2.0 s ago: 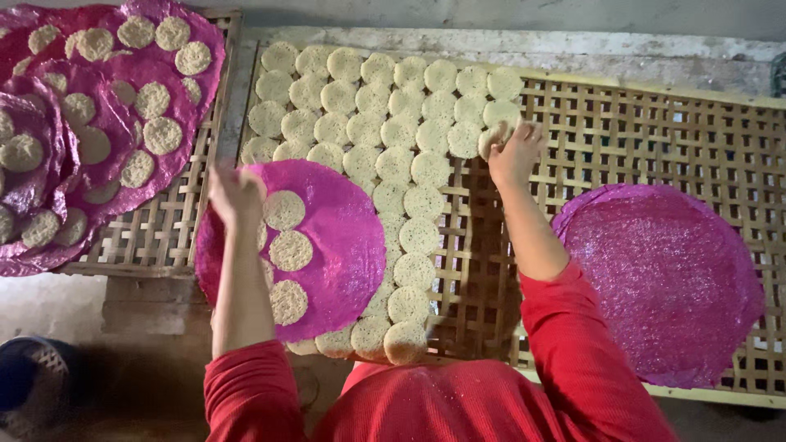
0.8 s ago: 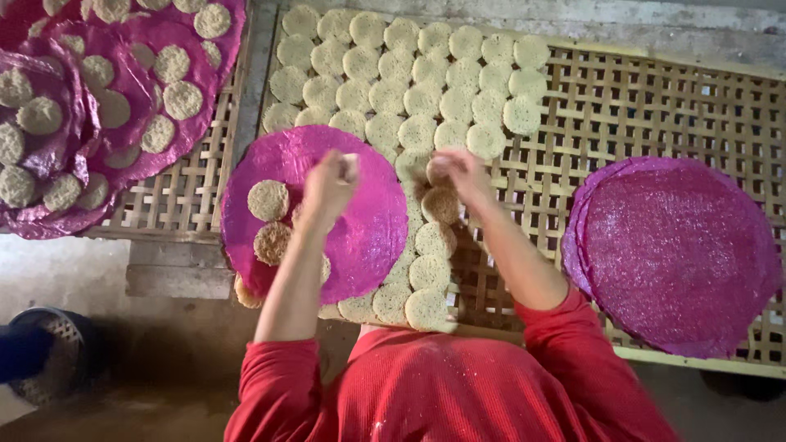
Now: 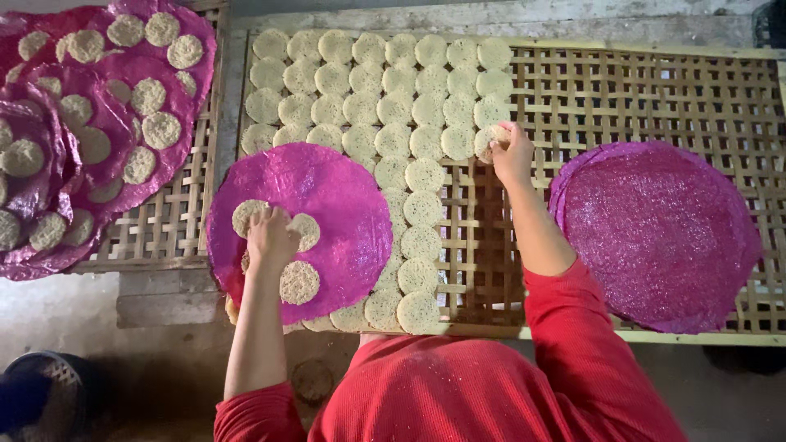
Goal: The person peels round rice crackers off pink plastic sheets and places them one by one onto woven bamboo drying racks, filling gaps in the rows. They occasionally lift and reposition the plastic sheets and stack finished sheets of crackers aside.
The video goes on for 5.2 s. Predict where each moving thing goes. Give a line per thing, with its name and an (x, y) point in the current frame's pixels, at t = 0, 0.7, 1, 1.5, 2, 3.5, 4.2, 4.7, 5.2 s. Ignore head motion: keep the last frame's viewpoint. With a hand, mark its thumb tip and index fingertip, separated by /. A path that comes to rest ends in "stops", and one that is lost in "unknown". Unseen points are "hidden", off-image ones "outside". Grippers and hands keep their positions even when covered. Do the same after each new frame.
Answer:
round rice cracker: (302, 232) (359, 216) (431, 203) (459, 171) stops
round rice cracker: (252, 219) (252, 219) (252, 219) (255, 217) (338, 200) (494, 174) stops
round rice cracker: (248, 262) (248, 262) (248, 262) (248, 262) (248, 262) (432, 229) (455, 207) stops
round rice cracker: (298, 282) (298, 282) (298, 282) (298, 282) (298, 282) (298, 282) (289, 255) (458, 244) (451, 238)
left hand: (292, 233)/(283, 217) (362, 215)/(359, 202) (426, 216)/(420, 195) (251, 226)/(230, 215) (341, 217)/(342, 208) (335, 263)/(326, 243) (298, 266)/(292, 257) (385, 275)/(376, 243) (369, 258)/(365, 247)
right hand: (489, 139)/(498, 119) (491, 136)/(502, 115) (449, 180)/(437, 184) (459, 170)/(468, 150) (393, 202)/(382, 203) (441, 226)/(439, 217) (442, 217)/(444, 202) (461, 237)/(461, 221) (443, 236)/(453, 218)

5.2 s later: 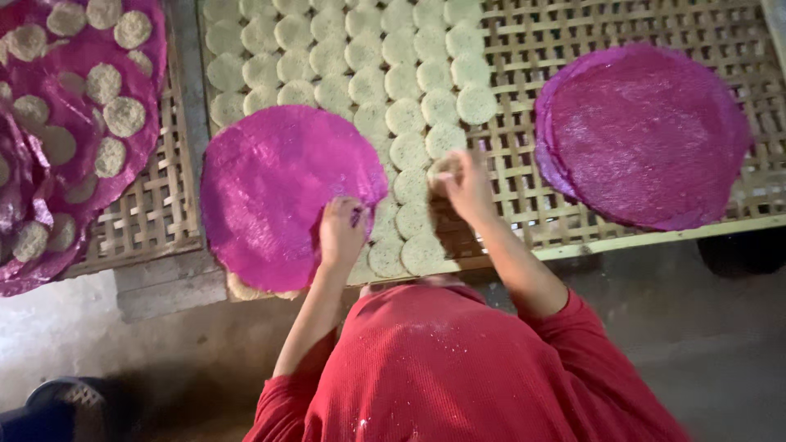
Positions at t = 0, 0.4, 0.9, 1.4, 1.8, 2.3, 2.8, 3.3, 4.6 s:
round pink plastic sheet: (292, 196) (428, 172) (656, 130) (633, 139) stops
translucent pink plastic sheet: hidden hidden hidden hidden outside outside outside (180, 178) (292, 174)
round rice cracker: hidden hidden hidden hidden hidden hidden hidden (227, 176) (339, 160)
round rice cracker: hidden hidden hidden hidden hidden hidden hidden (148, 131) (308, 128)
round rice cracker: hidden hidden hidden hidden hidden hidden hidden (115, 160) (263, 134)
round rice cracker: hidden hidden hidden hidden hidden hidden hidden (161, 172) (284, 167)
round rice cracker: hidden hidden hidden hidden hidden hidden hidden (188, 203) (290, 209)
round rice cracker: hidden hidden hidden hidden hidden hidden hidden (107, 204) (240, 173)
round rice cracker: hidden hidden hidden hidden hidden hidden hidden (149, 231) (252, 213)
round rice cracker: hidden hidden hidden hidden hidden hidden hidden (193, 248) (272, 247)
left hand: (364, 212)/(358, 203) (470, 217)/(465, 193) (410, 217)/(406, 200) (144, 200)/(127, 191) (43, 184)/(14, 177) outside (44, 155)/(63, 154) (274, 173)/(262, 161) (327, 165)/(317, 147)
right hand: (435, 178)/(442, 158) (496, 147)/(489, 142) (727, 156)/(740, 142) (588, 143)/(603, 129) (482, 157)/(486, 156) (468, 176)/(471, 177) (439, 165)/(439, 159) (521, 155)/(517, 153) (520, 184)/(516, 183)

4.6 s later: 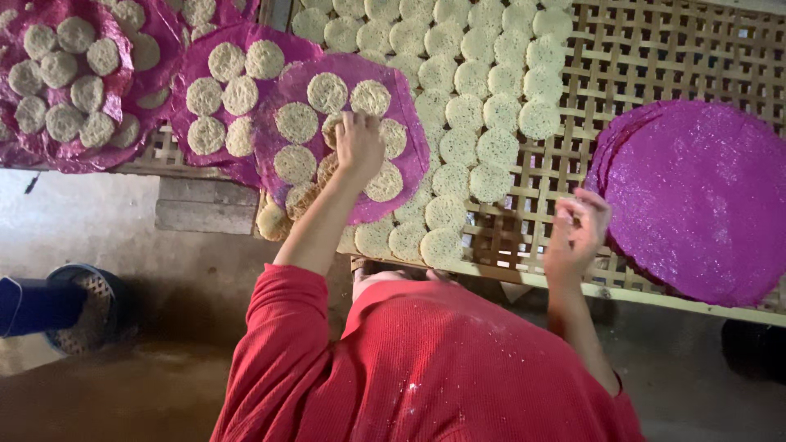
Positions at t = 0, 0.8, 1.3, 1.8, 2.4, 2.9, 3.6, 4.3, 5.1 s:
round rice cracker: (388, 138) (470, 177) (480, 219) stops
round rice cracker: (382, 180) (377, 174) (386, 181) (447, 243) (477, 255) stops
round rice cracker: (370, 98) (370, 98) (370, 98) (370, 98) (371, 98) (417, 119) (525, 156) (534, 153) (534, 153)
round rice cracker: (327, 92) (327, 91) (327, 91) (327, 91) (327, 91) (327, 91) (327, 94) (498, 155) (523, 188)
round rice cracker: (336, 129) (342, 130) (342, 130) (342, 130) (342, 130) (342, 130) (342, 130) (342, 130) (360, 126)
left hand: (376, 139)/(371, 120) (413, 185)/(416, 167) (377, 172)/(376, 164) (446, 238)/(450, 228) (364, 104)/(355, 75) (420, 134)/(420, 125) (321, 95)/(297, 72) (426, 156)/(419, 143) (368, 135)/(365, 132)
right hand: (559, 208)/(555, 206) (482, 172)/(480, 164) (490, 214)/(494, 203) (486, 231)/(469, 236) (480, 255)/(490, 240) (475, 186)/(473, 175) (535, 157)/(543, 139) (519, 165)/(521, 152) (524, 186)/(543, 170)

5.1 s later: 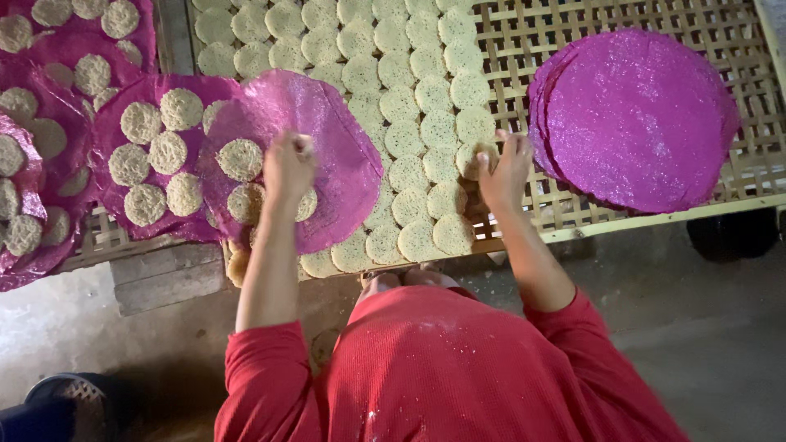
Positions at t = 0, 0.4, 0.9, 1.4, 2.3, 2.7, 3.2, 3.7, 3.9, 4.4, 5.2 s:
translucent pink plastic sheet: (290, 162) (290, 162) (290, 162) (317, 165) (323, 170) (327, 176) (366, 108) (518, 73) (514, 73) (452, 72) (452, 72)
round rice cracker: (301, 147) (475, 164) (480, 190) (481, 191) (481, 191) hidden hidden hidden hidden hidden hidden
round rice cracker: (302, 203) (302, 203) (301, 200) (368, 232) (490, 228) hidden hidden hidden hidden hidden hidden
round rice cracker: (241, 160) (241, 160) (241, 160) (269, 169) (275, 174) (261, 173) (306, 106) outside outside outside outside
round rice cracker: (248, 203) (248, 203) (248, 203) (272, 205) (278, 203) (283, 200) (322, 157) (490, 89) (481, 91) (412, 86) (437, 85)
round rice cracker: (271, 238) (271, 238) (276, 240) (282, 242) (281, 239) (291, 237) (343, 198) (478, 126) (476, 132) (423, 128) (423, 128)
left hand: (312, 154)/(308, 151) (356, 189)/(349, 171) (291, 204)/(281, 187) (360, 226)/(359, 216) (329, 224)/(330, 220) (252, 198)/(231, 183) (280, 151)/(276, 138) (463, 67)/(463, 54) (461, 66)/(463, 56) (400, 79)/(387, 54) (447, 85)/(430, 70)
right hand: (476, 158)/(488, 138) (483, 173)/(483, 165) (488, 191)/(499, 173) (384, 216)/(372, 216) (507, 223)/(516, 207) (398, 152)/(415, 148) (439, 81)/(441, 69) (510, 59)/(519, 34) (495, 44)/(493, 41) outside (440, 78)/(432, 90)

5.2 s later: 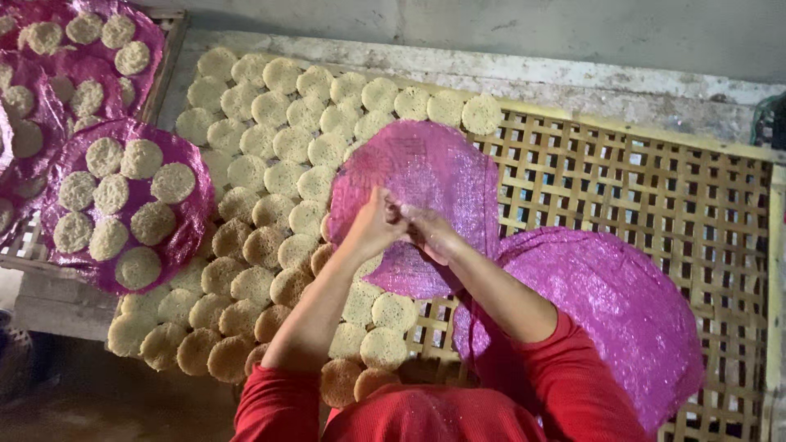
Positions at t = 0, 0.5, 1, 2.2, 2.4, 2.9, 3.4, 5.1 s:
translucent pink plastic sheet: (415, 209) (415, 209) (415, 209) (415, 209) (418, 208) (521, 186) (580, 341) (663, 361)
round rice cracker: (395, 215) (517, 129) (510, 120) stops
round rice cracker: (363, 254) (363, 254) (377, 245) (548, 124) stops
left hand: (400, 222)/(391, 200) (361, 250)/(360, 226) (383, 255)/(374, 233) (356, 250)/(341, 232) (353, 250)/(333, 225) (486, 272)/(478, 231) (461, 228)/(465, 227) (279, 194)/(281, 179)
right hand: (399, 211)/(391, 217) (522, 113)/(520, 109) (465, 153)/(466, 153) (562, 115)/(566, 98) (552, 117)/(562, 99) (577, 214)/(570, 200) (570, 391)/(546, 371) (549, 217)/(571, 189)

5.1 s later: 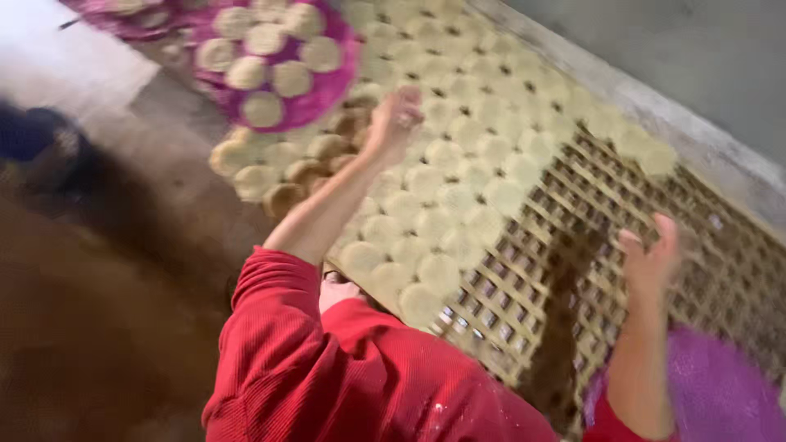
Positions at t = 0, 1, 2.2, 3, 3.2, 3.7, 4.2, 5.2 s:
round magenta plastic sheet: (273, 59) (298, 50) (437, 163) stops
round rice cracker: hidden outside (528, 159) (584, 143) stops
round rice cracker: hidden (325, 20) hidden (480, 169) (527, 193) (610, 165) stops
round rice cracker: hidden outside (435, 110) (435, 110) (435, 110) (433, 112) (529, 153) (639, 180)
left hand: (415, 103)/(419, 92) (216, 4)/outside (526, 163)/(524, 141) (482, 167)/(483, 155) (530, 176)/(533, 160) (429, 108)/(418, 85) (515, 153)/(517, 141) (432, 148)/(429, 135)
right hand: (626, 233)/(657, 217) (375, 37)/(378, 41) (546, 148)/(532, 148) (563, 152)/(574, 147) (551, 178)/(536, 176) (621, 154)/(635, 142) (541, 164)/(535, 166) (635, 183)/(675, 174)

